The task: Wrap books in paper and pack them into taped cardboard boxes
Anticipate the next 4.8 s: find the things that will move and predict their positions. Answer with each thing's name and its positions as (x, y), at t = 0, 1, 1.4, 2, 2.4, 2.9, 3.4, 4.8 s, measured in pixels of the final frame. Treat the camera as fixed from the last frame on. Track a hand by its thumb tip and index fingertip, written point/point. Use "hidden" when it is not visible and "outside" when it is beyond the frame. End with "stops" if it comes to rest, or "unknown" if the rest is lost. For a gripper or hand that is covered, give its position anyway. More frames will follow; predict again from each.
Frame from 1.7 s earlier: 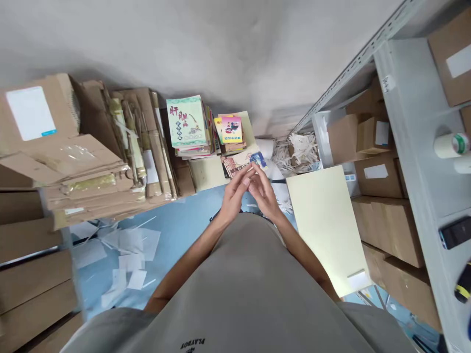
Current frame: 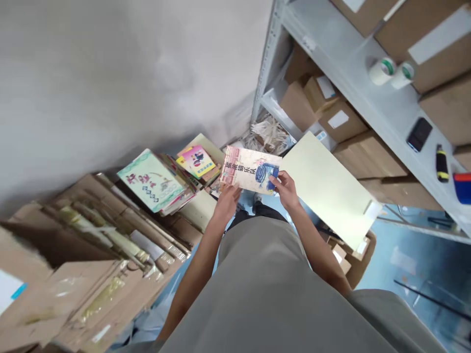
cream paperback with red and blue cover art: (251, 171) (365, 182) (378, 183) (385, 181) (390, 189) (386, 186) (382, 181) (405, 197)
left hand: (239, 183)/(239, 185) (363, 179)/(349, 175) (376, 182)/(359, 176) (382, 191)/(370, 183) (374, 189)/(358, 170) (382, 185)/(364, 182) (377, 199)/(365, 187) (392, 191)/(380, 187)
right hand: (270, 176)/(274, 179) (372, 199)/(358, 192) (385, 199)/(369, 192) (382, 191)/(368, 180) (395, 194)/(379, 198) (391, 192)/(373, 190) (375, 190)/(364, 181) (413, 205)/(396, 196)

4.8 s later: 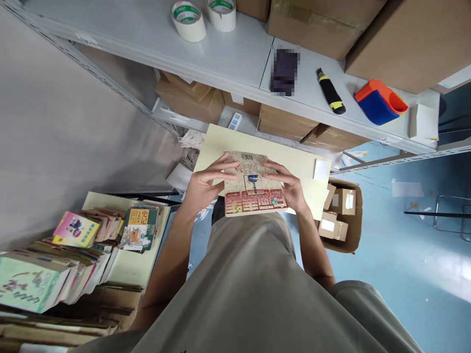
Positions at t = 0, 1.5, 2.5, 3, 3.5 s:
cream paperback with red and blue cover art: (254, 183) (245, 170) (261, 164) (233, 168) (228, 169)
left hand: (239, 182)/(235, 179) (208, 163)/(229, 173) (257, 184)/(257, 168) (244, 162)/(241, 161) (233, 169)/(233, 169)
right hand: (272, 186)/(262, 178) (269, 177)/(266, 183) (258, 173)/(257, 171) (237, 183)/(234, 179) (233, 181)/(231, 180)

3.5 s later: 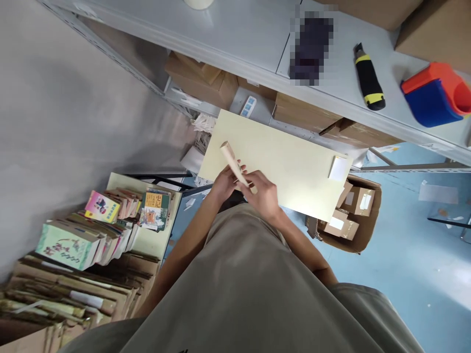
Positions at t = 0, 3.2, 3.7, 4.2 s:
cream paperback with red and blue cover art: (235, 167) (231, 135) stops
long translucent white wrapping sheet: hidden (206, 163) (187, 153) (154, 137)
left hand: (241, 165)/(241, 164) (216, 172)/(217, 171) unknown
right hand: (239, 182)/(237, 180) (217, 162)/(219, 164) (195, 152)/(193, 144) (171, 135)/(168, 117)

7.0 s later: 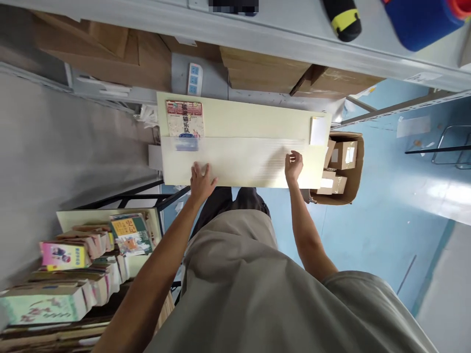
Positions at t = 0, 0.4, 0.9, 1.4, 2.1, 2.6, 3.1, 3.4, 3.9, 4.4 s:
cream paperback with red and blue cover art: (185, 126) (185, 126) (183, 126) (182, 119) (258, 155) (261, 158) stops
long translucent white wrapping sheet: (235, 162) (235, 163) (232, 160) (232, 161) (231, 160) (231, 160) (231, 159) (235, 159) (241, 158) (246, 158)
left hand: (216, 179)/(207, 165) (203, 173)/(206, 168) (183, 135)/(175, 129) (177, 117)/(171, 119) (252, 148)/(246, 156) (255, 155)/(249, 159) (251, 156)/(247, 156) (253, 155)/(248, 155) (249, 153)/(246, 155) (257, 162)/(248, 155)
right hand: (287, 155)/(288, 152) (210, 158)/(212, 162) (202, 152)/(206, 162) (200, 152)/(205, 163) (278, 158)/(271, 160) (272, 161)/(271, 162) (297, 166)/(300, 165) (290, 166)/(289, 169) (255, 170)/(253, 172) (274, 150)/(278, 148)

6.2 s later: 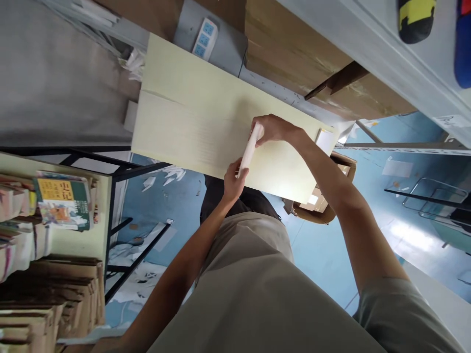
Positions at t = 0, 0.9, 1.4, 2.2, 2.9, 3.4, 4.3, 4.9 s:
cream paperback with red and blue cover art: (249, 150) (229, 150) (231, 146) (231, 150) stops
long translucent white wrapping sheet: (239, 145) (220, 147) (227, 145) (231, 150) stops
black and yellow utility knife: (417, 15) (417, 15) (417, 15) outside (249, 156) (223, 141) (217, 134) (214, 147)
left hand: (246, 167)/(243, 161) (226, 168)/(225, 177) (222, 157)/(225, 148) (388, 33)/outside (211, 158)/(215, 137) (206, 145)/(215, 128) (204, 141)/(215, 125) (203, 142)/(214, 126)

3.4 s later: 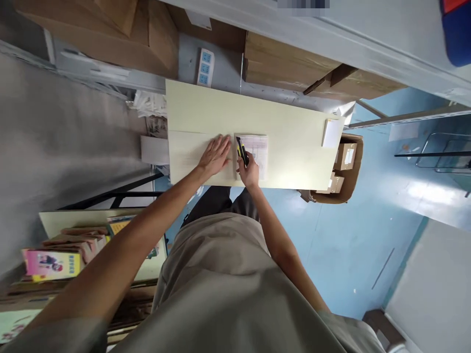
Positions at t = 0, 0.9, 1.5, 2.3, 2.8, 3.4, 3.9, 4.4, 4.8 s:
black and yellow utility knife: (243, 153) (236, 148) (237, 160) (240, 192) (299, 158) outside outside stops
left hand: (230, 160)/(233, 143) (227, 157)/(232, 140) (227, 158)/(232, 141) (227, 161)/(232, 141) (267, 161)/(274, 142) (421, 76)/outside (255, 136)/(254, 119) (242, 172)/(240, 165) (244, 167)/(241, 164)
right hand: (240, 156)/(241, 152) (236, 156)/(238, 143) (238, 171)/(239, 156) (242, 201)/(240, 190) (300, 166)/(301, 146) outside (350, 76)/(340, 64) (262, 163)/(263, 162) (254, 161)/(255, 161)

